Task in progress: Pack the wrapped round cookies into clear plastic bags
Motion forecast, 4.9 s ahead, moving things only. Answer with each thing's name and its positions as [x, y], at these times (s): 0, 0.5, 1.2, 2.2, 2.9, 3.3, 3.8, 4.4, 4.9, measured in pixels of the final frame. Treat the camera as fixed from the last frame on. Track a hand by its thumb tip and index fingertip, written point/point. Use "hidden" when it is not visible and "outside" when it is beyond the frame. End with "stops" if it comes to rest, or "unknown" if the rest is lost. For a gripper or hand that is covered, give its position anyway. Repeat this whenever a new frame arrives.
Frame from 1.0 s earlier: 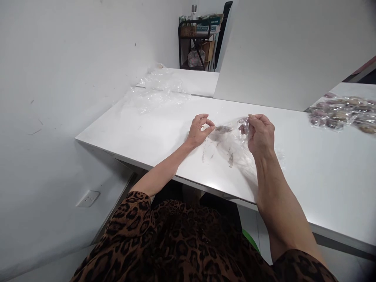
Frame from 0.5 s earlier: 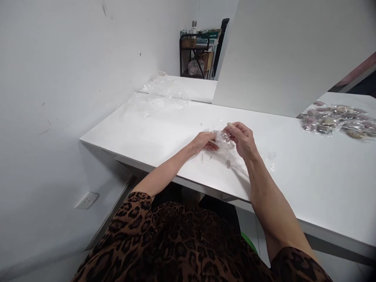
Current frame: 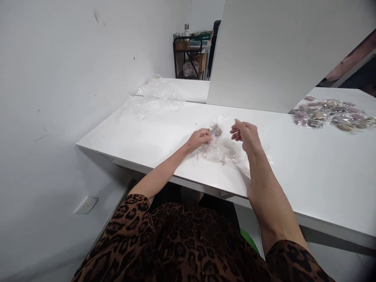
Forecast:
clear plastic bag: [227, 147] [224, 146] [217, 148] [221, 148] [234, 141] [239, 133] [248, 122] [209, 116] [192, 99]
wrapped brown cookie: [216, 130] [219, 127] [198, 127] [203, 127] [221, 139] [212, 132] [221, 169] stops
left hand: [212, 138]/[208, 140] [210, 126]/[206, 122] [195, 116]/[202, 121] [201, 121]/[210, 123] [219, 138]/[219, 129] [210, 138]/[211, 129] [209, 141]/[212, 135] [219, 136]/[213, 116] [182, 93]/[183, 103]
right hand: [233, 117]/[234, 127] [226, 119]/[233, 127] [216, 132]/[220, 135] [212, 126]/[217, 129] [220, 118]/[231, 119] [257, 105]/[268, 105] [267, 94]/[266, 92] [231, 100]/[236, 98] [239, 133]/[250, 113]

